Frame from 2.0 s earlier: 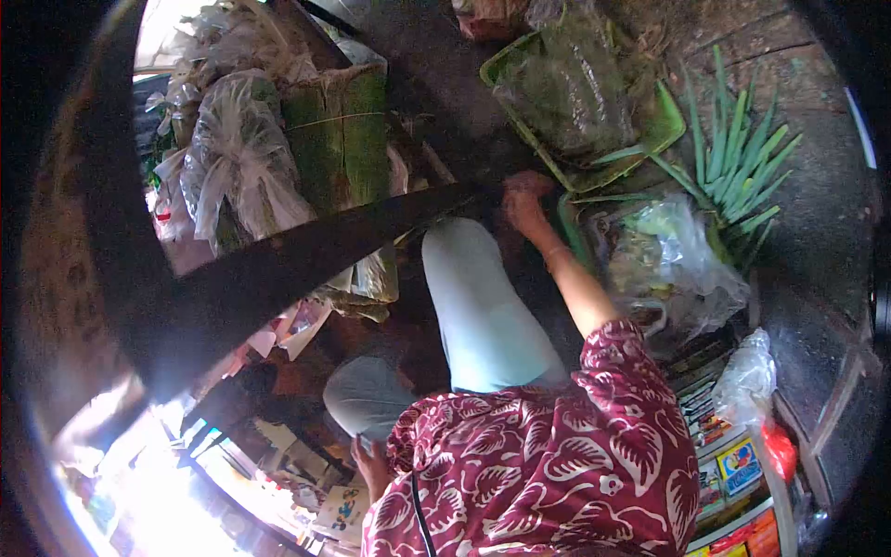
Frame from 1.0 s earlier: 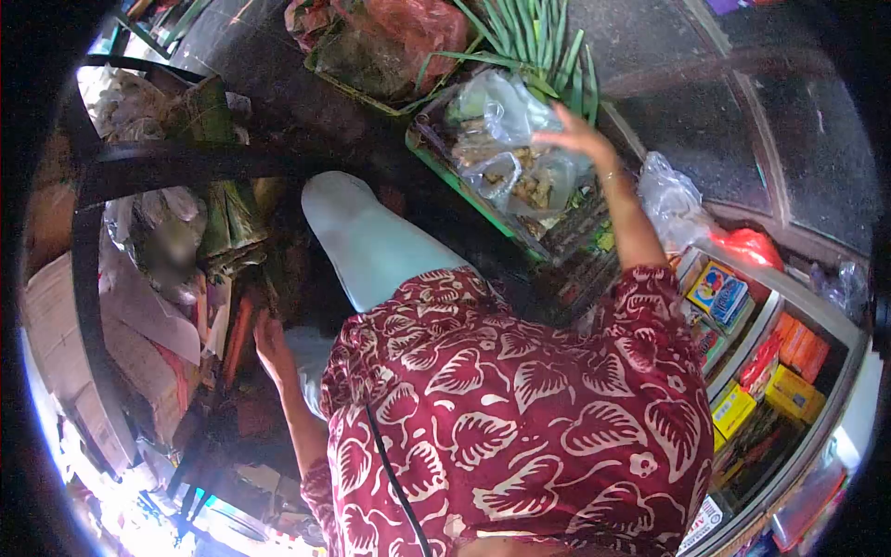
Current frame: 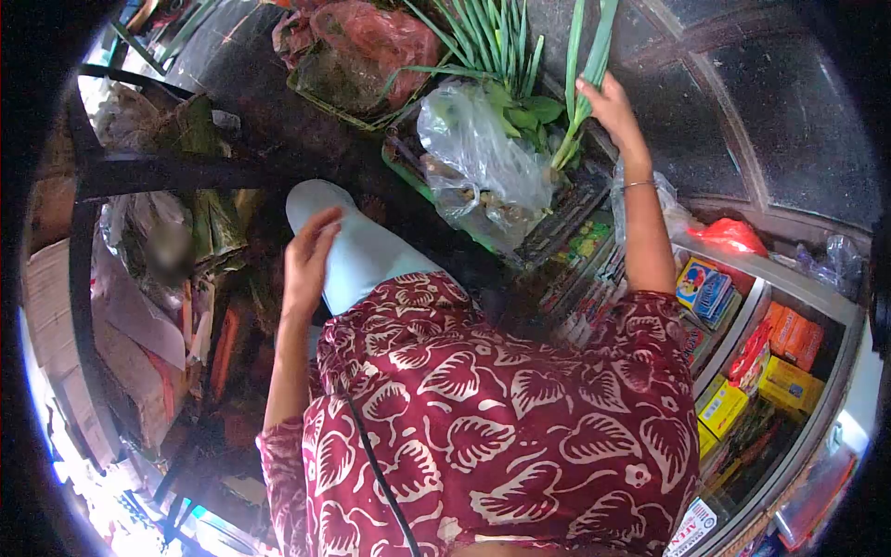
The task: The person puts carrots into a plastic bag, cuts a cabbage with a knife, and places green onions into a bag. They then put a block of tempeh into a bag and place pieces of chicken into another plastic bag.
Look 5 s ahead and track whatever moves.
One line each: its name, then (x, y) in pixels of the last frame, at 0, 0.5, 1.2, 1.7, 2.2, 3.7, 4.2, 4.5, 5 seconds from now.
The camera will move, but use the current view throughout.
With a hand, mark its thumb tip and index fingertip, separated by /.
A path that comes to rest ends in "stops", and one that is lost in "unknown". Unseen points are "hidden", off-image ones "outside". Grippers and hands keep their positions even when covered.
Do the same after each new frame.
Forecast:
large bunch of green onions: (490, 49) (490, 49) (485, 45) (551, 45) (493, 64) stops
green onion stalk with roots: (585, 84) (380, 134) (282, 254) (298, 270) (288, 296) (281, 456) stops
left hand: (335, 225)/(338, 209) (424, 181)/(434, 173) (300, 302)/(315, 298) (312, 329)/(327, 329) (304, 350)/(317, 348) (297, 449)/(304, 442) stops
right hand: (579, 78)/(579, 75) (429, 89)/(444, 61) (474, 86)/(530, 54) (549, 73)/(553, 59) (556, 74)/(556, 68) (261, 188)/(265, 188) (269, 202)/(267, 189) (278, 194)/(273, 184) (266, 174)/(266, 179)

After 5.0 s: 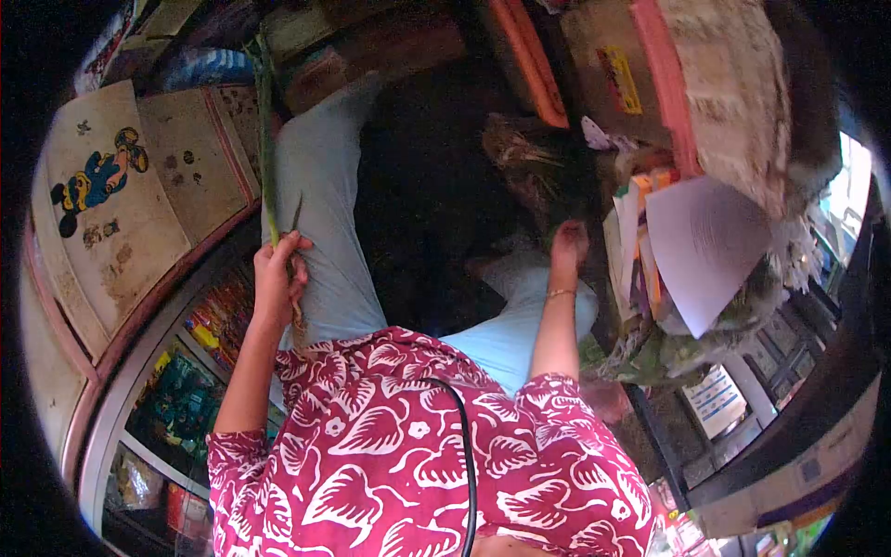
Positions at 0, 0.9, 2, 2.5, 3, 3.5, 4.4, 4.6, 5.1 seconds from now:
green onion stalk with roots: (269, 181) (437, 259) (236, 176) (235, 179) (234, 180) (240, 177) (240, 173) (240, 172) (242, 181)
leafy celery sprig: (568, 216) (428, 225) hidden hidden hidden hidden hidden hidden hidden
left hand: (292, 227)/(305, 241) (452, 294)/(464, 299) (255, 204)/(271, 212) stops
right hand: (567, 215)/(562, 211) (468, 339)/(470, 332) (535, 170)/(541, 159) (533, 165)/(541, 161) (534, 165)/(541, 160) (536, 158)/(533, 150) (522, 159)/(524, 158) (520, 162)/(521, 156) (525, 170)/(525, 167)

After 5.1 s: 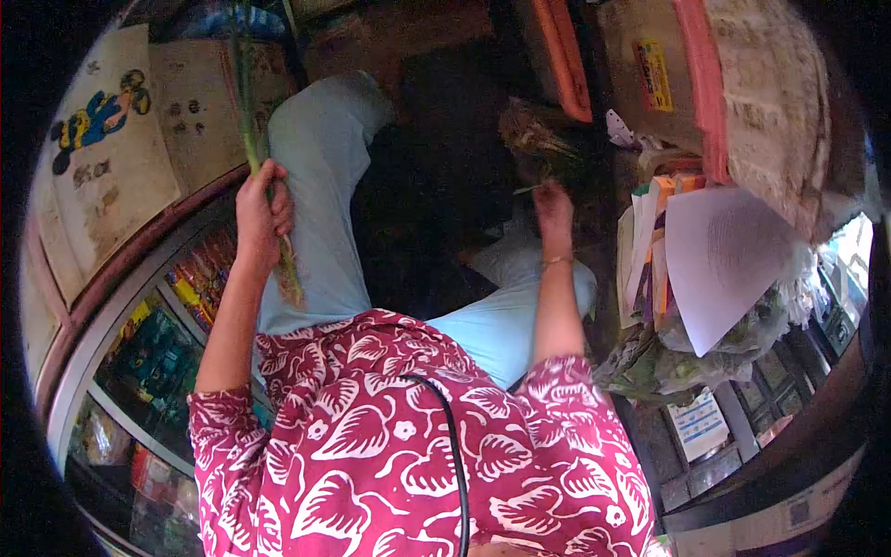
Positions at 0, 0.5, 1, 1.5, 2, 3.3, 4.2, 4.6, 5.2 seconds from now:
green onion stalk with roots: (251, 139) (386, 176) (119, 146) hidden hidden hidden hidden hidden hidden
thin celery sprig: (532, 188) (427, 260) (328, 133) hidden hidden hidden hidden hidden hidden
left hand: (268, 159)/(280, 170) (411, 215)/(439, 215) (463, 297)/(491, 140) unknown
right hand: (551, 180)/(551, 177) (437, 267)/(436, 250) (522, 359)/(529, 270) unknown

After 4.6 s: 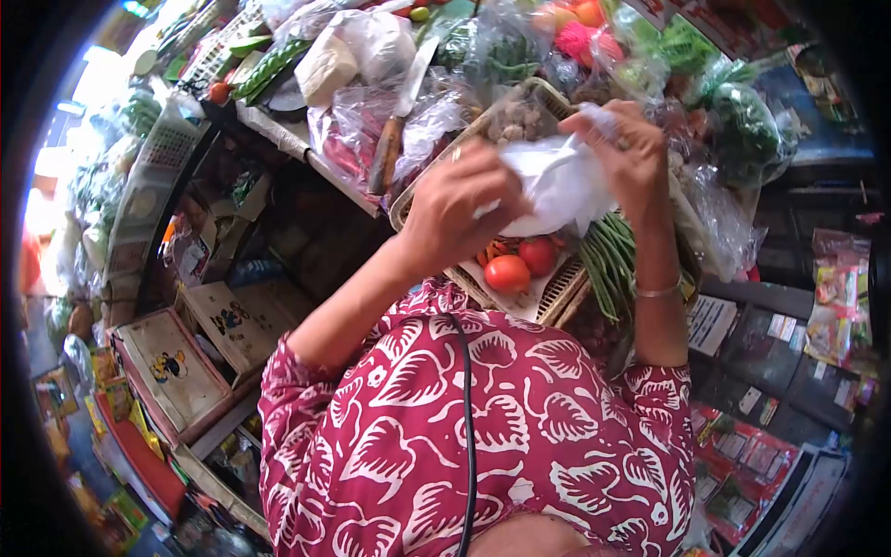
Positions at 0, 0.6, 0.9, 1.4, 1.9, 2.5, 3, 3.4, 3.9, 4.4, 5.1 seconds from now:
white plastic bag of vegetables: (554, 181) (551, 198) (519, 196) (531, 209) (525, 209) (342, 35) (201, 4) (232, 15) stops
knife with wooden handle: (401, 111) (401, 111) (401, 111) (401, 111) (401, 111) (401, 111) (401, 111) (401, 111) (401, 111) (410, 101) (609, 168)
left hand: (520, 202)/(514, 198) (537, 173)/(550, 147) (555, 220)/(561, 195) (517, 210)/(525, 184) (496, 215)/(502, 207) (227, 197)/(224, 181) (154, 239)/(154, 232) (151, 223)/(152, 218) (185, 162)/(189, 155) (265, 126)/(271, 117) (295, 125)/(302, 118)
right hand: (578, 123)/(574, 124) (557, 137)/(544, 135) (538, 172)/(530, 116) (537, 171)/(532, 164) (548, 204)/(557, 189) outside (175, 1)/outside (203, 15)/(199, 3) outside (385, 145)/(392, 127) (648, 214)/(646, 189)

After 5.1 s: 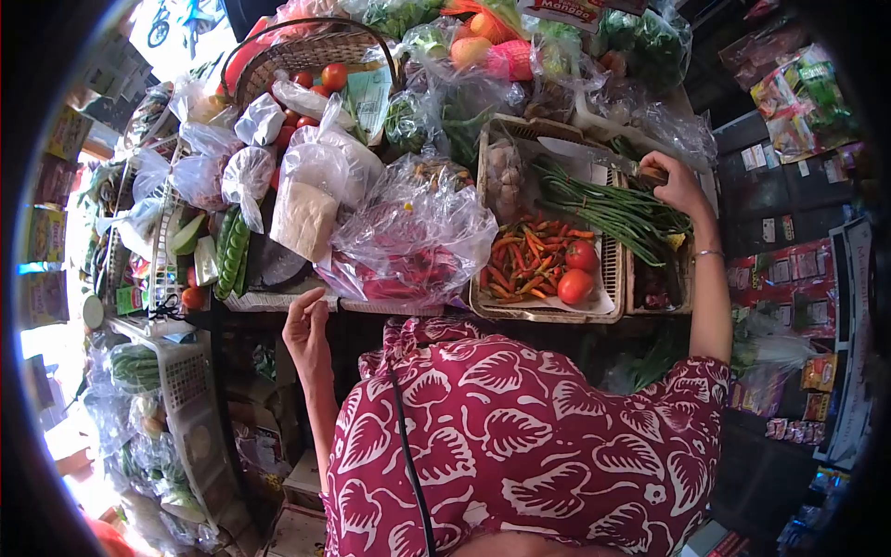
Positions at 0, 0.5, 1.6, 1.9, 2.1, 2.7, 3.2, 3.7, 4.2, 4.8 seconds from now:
knife with wooden handle: (606, 160) (583, 154) (638, 113) (645, 123) (658, 122) (608, 75) (597, 80) stops
left hand: (322, 300)/(322, 288) (323, 314)/(320, 302) (354, 263)/(358, 251) (594, 120)/(612, 108) (613, 95)/(618, 89) (598, 55)/(600, 45) (432, 193)/(446, 169) (302, 335)/(302, 321) (260, 255)/(283, 239) (238, 283)/(249, 264)
right hand: (660, 184)/(647, 164) (627, 169)/(613, 148) (671, 93)/(665, 80) (699, 122)/(692, 102) (712, 126)/(704, 105) (612, 78)/(612, 58) (621, 63)/(623, 31) (359, 193)/(355, 186) (289, 154)/(297, 144) (280, 143)/(286, 122)

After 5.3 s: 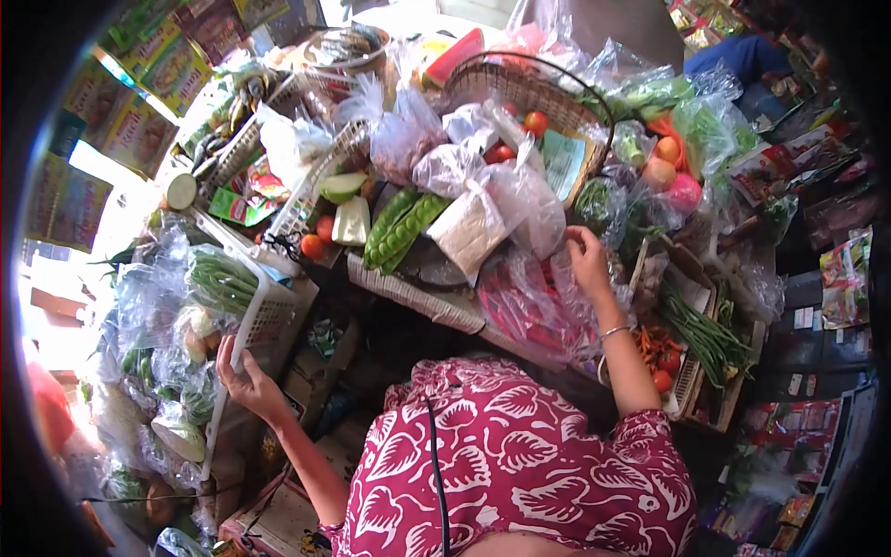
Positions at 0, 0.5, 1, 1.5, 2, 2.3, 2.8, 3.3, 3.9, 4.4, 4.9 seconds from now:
large bunch of green onions: hidden hidden hidden (677, 454) (677, 454) (665, 451) (658, 450) (667, 455) (664, 454) (667, 458) (655, 448)
left hand: (245, 348)/(230, 334) (276, 338)/(235, 326) (288, 326)/(242, 324) (395, 368)/(360, 349) (463, 409)/(461, 398) (519, 398)/(520, 388) (598, 390)/(595, 381) (652, 450)/(656, 444) (649, 453)/(639, 456) (648, 459)/(643, 456) (646, 451)/(644, 446)
right hand: (571, 236)/(570, 227) (567, 238)/(568, 221) (591, 287)/(594, 266) (558, 436)/(555, 429) (616, 459)/(614, 457) (636, 470)/(636, 470) (628, 463)/(635, 465) (649, 464)/(648, 459) (649, 460)/(644, 454) (650, 468)/(650, 469) (634, 476)/(633, 475)

